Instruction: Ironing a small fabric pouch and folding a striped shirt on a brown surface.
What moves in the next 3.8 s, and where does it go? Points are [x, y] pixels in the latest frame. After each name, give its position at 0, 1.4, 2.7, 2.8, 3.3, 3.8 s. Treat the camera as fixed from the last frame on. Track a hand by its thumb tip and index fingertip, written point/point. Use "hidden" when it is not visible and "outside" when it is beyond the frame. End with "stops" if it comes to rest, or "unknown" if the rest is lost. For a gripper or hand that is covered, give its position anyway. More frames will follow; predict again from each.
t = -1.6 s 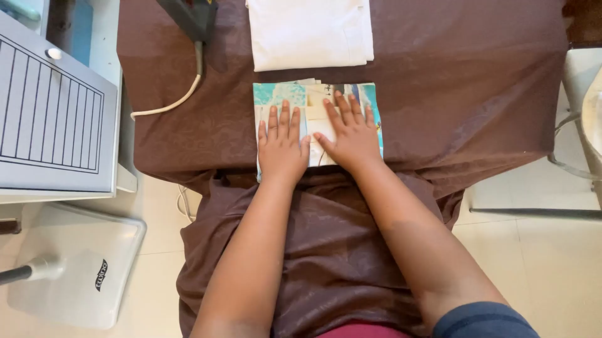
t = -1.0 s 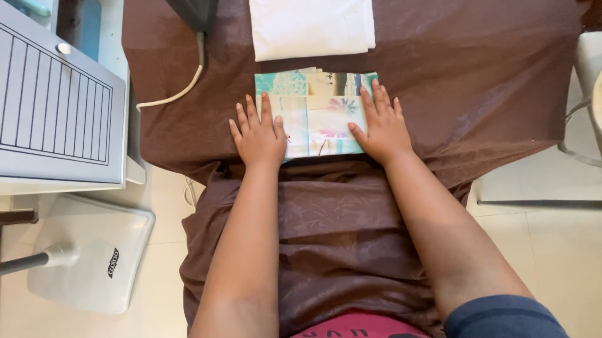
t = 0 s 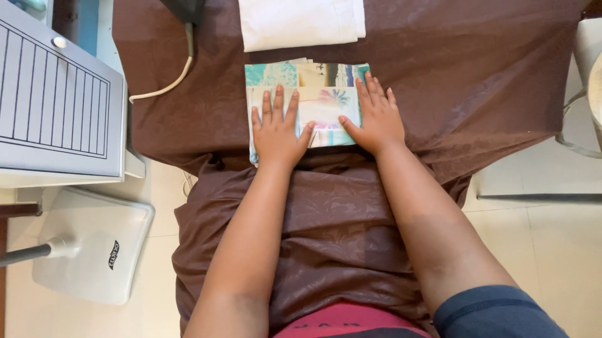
dark gray clothes iron with white cord: [185, 9] [185, 9] [280, 109] [273, 111] [267, 117] [277, 117]
left hand: [314, 124]/[297, 95] [281, 115]/[258, 93] [226, 132]/[229, 127] [226, 130]/[230, 124] [241, 116]/[244, 112] [256, 127]/[255, 105]
right hand: [337, 118]/[357, 81] [181, 33]/outside [272, 67]/[271, 88] [263, 68]/[265, 90] [248, 75]/[269, 94] [262, 81]/[283, 96]

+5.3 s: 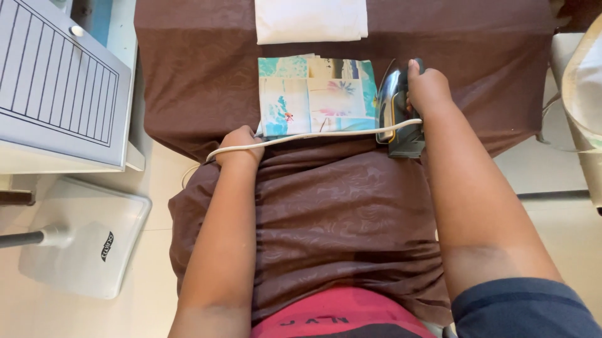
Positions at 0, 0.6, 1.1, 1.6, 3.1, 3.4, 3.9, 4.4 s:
dark gray clothes iron with white cord: [400, 111] [401, 111] [405, 112] [395, 97] [350, 123] [351, 128] [356, 134] [316, 106]
left hand: [256, 140]/[255, 142] [264, 129]/[261, 129] [268, 128]/[260, 126] [266, 124]/[255, 115] [230, 124]/[244, 100] [232, 123]/[240, 109] [239, 132]/[237, 108] [196, 114]/[209, 101]
right hand: [414, 60]/[409, 97] [411, 65]/[411, 90] [412, 67]/[414, 89] [400, 104]/[409, 89] [325, 135]/[344, 121] [327, 147]/[345, 130] [327, 156]/[349, 148] [287, 113]/[307, 104]

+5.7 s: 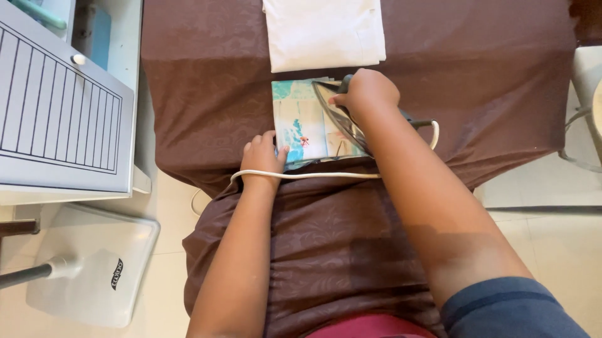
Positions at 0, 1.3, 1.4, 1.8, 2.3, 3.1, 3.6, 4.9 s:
folded white and turquoise printed shirt: [314, 124] [344, 121] [342, 121] [345, 123] [319, 49] [319, 133] [311, 130] [314, 137]
dark gray clothes iron with white cord: [350, 117] [446, 143] [447, 142] [448, 141] [438, 140] [437, 140] [453, 114] [490, 97]
left hand: [287, 150]/[274, 135] [308, 120]/[279, 131] [303, 118]/[276, 126] [289, 117]/[282, 117] [299, 71]/[290, 72] [264, 141]/[247, 143] [250, 120]/[249, 123] [244, 210]/[244, 211]
right hand: [331, 104]/[356, 98] [422, 117]/[452, 114] [423, 120]/[452, 116] [425, 117]/[451, 114] [413, 113]/[443, 111] [416, 112]/[449, 113] [463, 92]/[470, 104] [495, 111]/[498, 107]

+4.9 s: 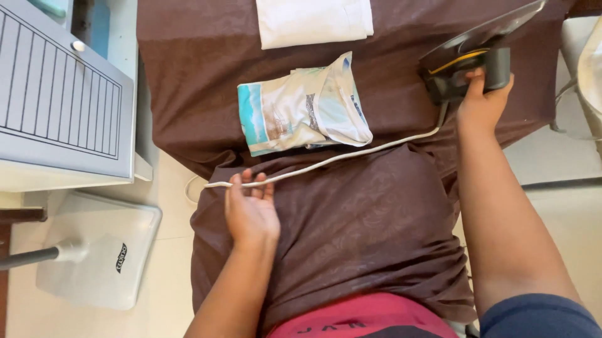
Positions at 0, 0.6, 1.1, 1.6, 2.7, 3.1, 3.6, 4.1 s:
dark gray clothes iron with white cord: [475, 62] [466, 58] [461, 55] [467, 57] stops
left hand: [236, 178]/[236, 179] [337, 260]/[342, 253] [344, 242]/[355, 244] [342, 238]/[356, 241] [265, 124]/[260, 126] [259, 114]/[244, 114] [254, 109]/[247, 117] [287, 117]/[273, 92]
right hand: [483, 78]/[486, 74] [458, 76]/[475, 72] [432, 83]/[480, 70] [411, 133]/[426, 105] [413, 163]/[434, 163] [365, 133]/[366, 130] [336, 127]/[346, 123] [309, 103]/[308, 96]

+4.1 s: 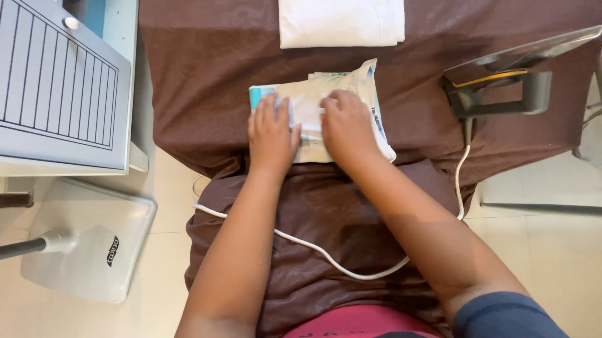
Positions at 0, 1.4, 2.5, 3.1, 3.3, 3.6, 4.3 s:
folded white and turquoise printed shirt: [314, 115] [318, 118] [319, 118] [338, 107] [319, 129] stops
dark gray clothes iron with white cord: [503, 84] [503, 84] [503, 84] [503, 84] [503, 84] [503, 84] [349, 123]
left hand: [298, 128]/[286, 100] [279, 120]/[254, 98] [267, 124]/[251, 137] [290, 116]/[270, 89] [316, 125]/[315, 97] [333, 138]/[315, 99] [289, 155]/[275, 170]
right hand: [324, 115]/[323, 107] [342, 97]/[361, 76] [371, 105]/[388, 97] [394, 92]/[405, 93] [430, 94]/[444, 90] [501, 100]/[561, 108] [331, 131]/[365, 111]

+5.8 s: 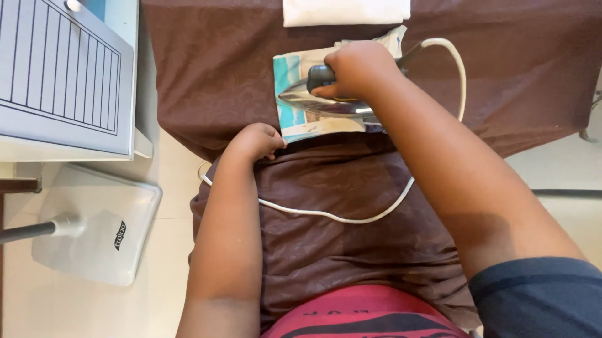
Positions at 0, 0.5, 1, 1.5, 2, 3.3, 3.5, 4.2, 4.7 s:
dark gray clothes iron with white cord: [340, 92] [339, 81] [337, 79] [337, 75] [332, 80] [346, 117] [352, 129] [359, 97] [377, 86]
left hand: [286, 144]/[279, 149] [265, 87]/[265, 95] [276, 57]/[273, 55] [271, 57]/[267, 59] [268, 56]/[265, 56] [268, 86]/[269, 71] [266, 94]/[267, 82] [315, 97]/[307, 67] [319, 100]/[302, 68]
right hand: [314, 94]/[340, 78] [310, 67]/[342, 63] [318, 84]/[336, 68] [313, 73]/[339, 63] [312, 86]/[328, 71] [315, 131]/[334, 116] [324, 141]/[343, 123] [340, 78]/[361, 70] [365, 56]/[388, 56]

